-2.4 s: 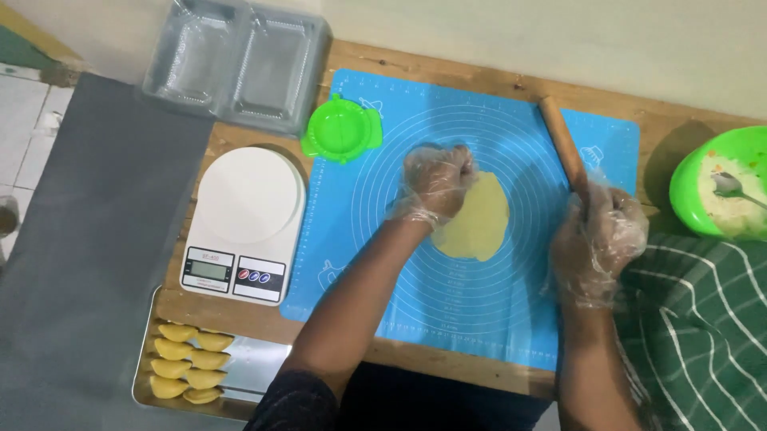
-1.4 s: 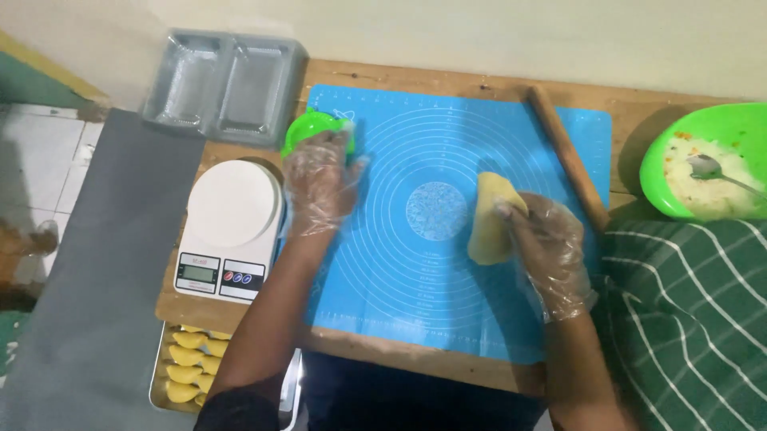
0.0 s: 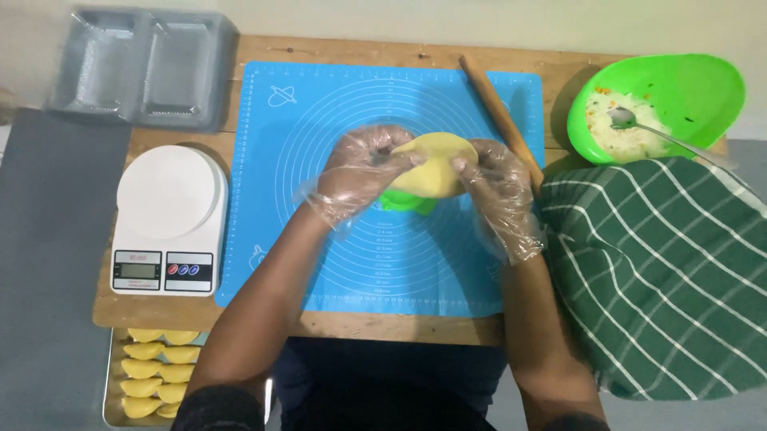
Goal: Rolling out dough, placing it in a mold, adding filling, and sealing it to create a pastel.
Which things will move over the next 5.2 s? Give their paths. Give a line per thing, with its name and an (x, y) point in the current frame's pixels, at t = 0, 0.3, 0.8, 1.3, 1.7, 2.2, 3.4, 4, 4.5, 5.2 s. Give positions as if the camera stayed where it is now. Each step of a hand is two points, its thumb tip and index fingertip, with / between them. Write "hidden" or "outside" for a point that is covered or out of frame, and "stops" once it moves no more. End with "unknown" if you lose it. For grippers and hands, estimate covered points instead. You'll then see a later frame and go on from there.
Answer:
flat yellow dough round: (433, 165) (432, 165) (434, 181) (439, 170) (434, 196) (418, 165) (428, 195) (422, 182) (420, 187) (405, 179)
left hand: (423, 154)/(420, 152) (423, 152)/(422, 141) (442, 169)/(437, 160) (412, 155)/(407, 150) (429, 196)/(436, 163) (404, 147)/(404, 139) (403, 179)/(401, 176) (414, 167)/(417, 165) (396, 168)/(391, 163) (381, 154)/(379, 153)
right hand: (454, 158)/(462, 145) (461, 155)/(471, 145) (428, 190)/(437, 167) (460, 159)/(465, 152) (437, 192)/(437, 179) (433, 181)/(446, 167) (443, 191)/(453, 175) (429, 187)/(430, 170) (441, 169)/(452, 159) (427, 156)/(434, 151)

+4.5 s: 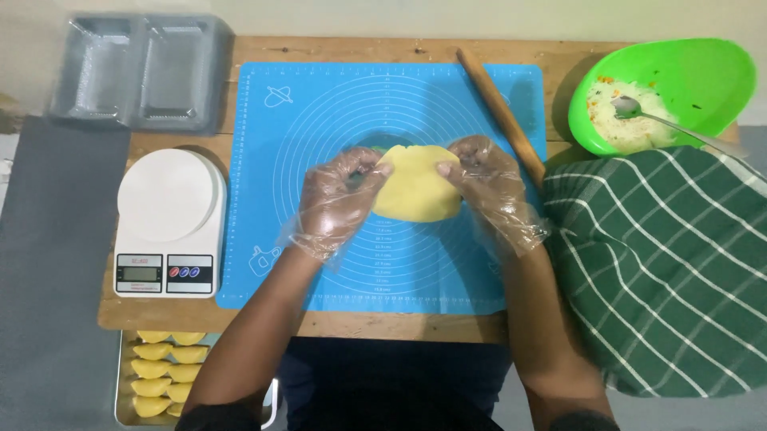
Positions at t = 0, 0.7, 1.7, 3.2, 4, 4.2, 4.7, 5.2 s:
flat yellow dough round: (417, 183) (403, 176) (403, 175) (399, 175) (392, 186) (391, 186) (398, 188) (396, 157)
green plastic pastry mold: (395, 153) hidden hidden (402, 177) (392, 187) (391, 187) (396, 189) (393, 157)
left hand: (392, 164)/(387, 159) (378, 151)/(377, 150) (369, 150)/(368, 154) (378, 148)/(373, 147) (375, 162)/(377, 147) (375, 169)/(375, 153) (380, 177)/(378, 162) (373, 160)/(374, 143)
right hand: (438, 164)/(449, 154) (425, 151)/(432, 146) (446, 142)/(452, 138) (438, 155)/(444, 154) (420, 185)/(427, 144) (411, 194)/(424, 143) (423, 195)/(429, 132) (423, 168)/(445, 122)

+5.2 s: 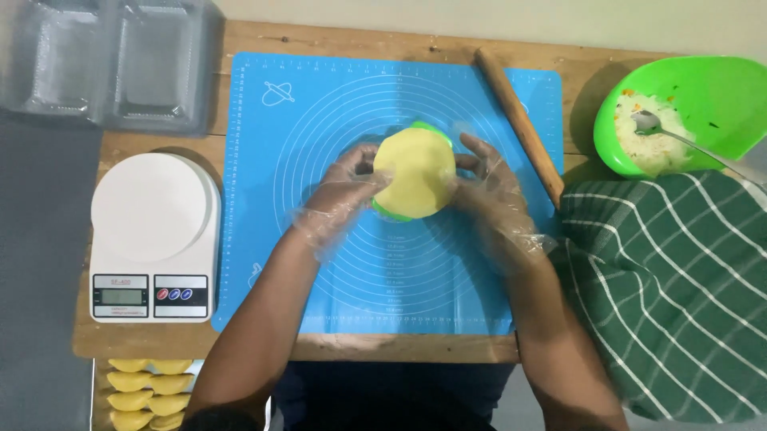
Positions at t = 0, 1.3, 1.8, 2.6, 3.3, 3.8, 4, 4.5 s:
flat yellow dough round: (415, 172) (402, 145) (402, 148) (400, 153) (395, 154) (401, 157) (409, 154) (408, 150)
green plastic pastry mold: (412, 172) (399, 141) (397, 145) (387, 153) (392, 158) (398, 163) (405, 159) (405, 152)
left hand: (391, 177)/(390, 155) (396, 164)/(376, 125) (373, 146)/(376, 128) (330, 121)/(372, 111) (336, 136)/(374, 125) (347, 142)/(382, 113) (371, 176)/(373, 111) (358, 139)/(388, 130)
right hand: (446, 186)/(465, 134) (392, 202)/(389, 176) (400, 195)/(384, 178) (391, 209)/(385, 178) (393, 193)/(398, 184) (370, 226)/(389, 182) (378, 208)/(396, 173) (378, 201)/(393, 178)

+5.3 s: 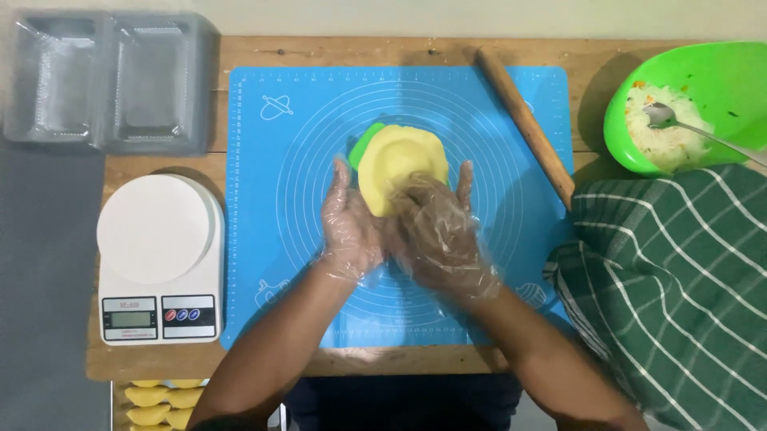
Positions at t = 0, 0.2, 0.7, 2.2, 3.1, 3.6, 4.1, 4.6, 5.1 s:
flat yellow dough round: (403, 169) (417, 168) (414, 169) (410, 169) (419, 169) (408, 164) (408, 169) (423, 171) (415, 171)
green plastic pastry mold: (394, 166) (408, 166) (408, 172) (406, 171) (410, 167) (407, 167) (405, 173) (418, 175) (411, 171)
left hand: (334, 149)/(375, 134) (360, 162)/(404, 162) (360, 161)/(407, 162) (355, 151)/(390, 144) (352, 157)/(407, 162) (348, 151)/(399, 141) (331, 147)/(393, 137) (367, 155)/(390, 140) (360, 151)/(372, 138)
right hand: (382, 210)/(392, 198) (377, 211)/(406, 183) (374, 213)/(400, 182) (381, 231)/(398, 193) (377, 214)/(400, 190) (398, 206)/(401, 191) (407, 207)/(408, 197) (377, 221)/(406, 188) (388, 223)/(401, 194)

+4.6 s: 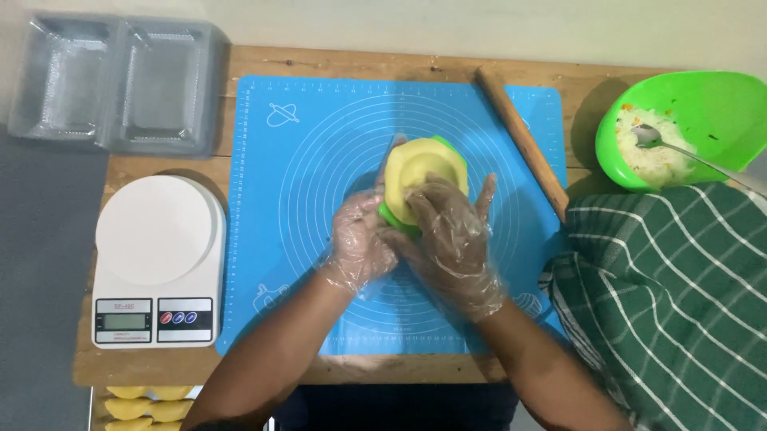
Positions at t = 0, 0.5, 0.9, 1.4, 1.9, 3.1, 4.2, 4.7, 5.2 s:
flat yellow dough round: (425, 180) (417, 179) (411, 177) (412, 174) (410, 180) (423, 185) (419, 181) (397, 177) (407, 183)
green plastic pastry mold: (421, 183) (414, 179) (406, 173) (406, 171) (409, 178) (418, 190) (416, 185) (394, 182) (406, 186)
long metal spoon: (699, 160) (699, 160) (699, 160) (699, 160) (699, 160) (699, 160) (699, 160) (699, 160) (675, 144)
left hand: (373, 162)/(394, 149) (366, 158)/(376, 147) (367, 161)/(380, 153) (362, 168)/(391, 167) (367, 147)/(392, 134) (390, 177)/(404, 137) (374, 176)/(395, 150) (360, 173)/(377, 141) (362, 169)/(385, 139)
right hand: (380, 227)/(409, 195) (388, 230)/(403, 201) (387, 221)/(399, 202) (376, 222)/(394, 201) (375, 221)/(394, 204) (388, 234)/(407, 187) (397, 240)/(407, 207) (446, 231)/(454, 183) (703, 154)/(704, 156)

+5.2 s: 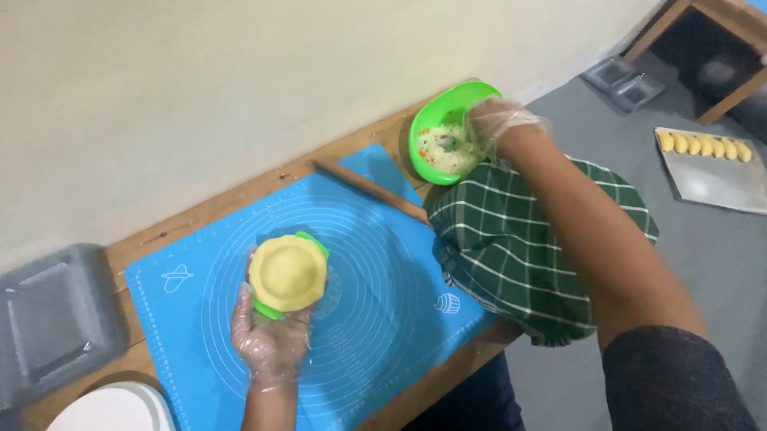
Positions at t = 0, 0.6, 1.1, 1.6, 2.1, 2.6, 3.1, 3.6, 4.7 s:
flat yellow dough round: (288, 273) (267, 253) (300, 247) (297, 256) (309, 247) (309, 257) (319, 255) (340, 233) (416, 143)
green plastic pastry mold: (289, 275) (269, 255) (303, 249) (299, 258) (311, 248) (311, 259) (321, 258) (342, 236) (417, 147)
long metal spoon: (470, 135) (495, 118) (472, 125) (490, 117) (496, 103) (468, 123) (471, 122) (505, 79) (502, 68)
left hand: (244, 285)/(255, 251) (224, 266)/(227, 229) (261, 258)/(269, 224) (260, 264)/(273, 237) (272, 254)/(283, 227) (270, 266)/(283, 238) (280, 265)/(287, 236) (302, 241)/(304, 213) (379, 145)/(398, 144)
right hand: (480, 137)/(485, 136) (455, 114)/(471, 112) (461, 139)/(464, 145) (439, 115)/(465, 120) (451, 103)/(473, 121) (430, 141)/(448, 140) (431, 140)/(452, 135) (443, 84)/(483, 98) (418, 72)/(461, 89)

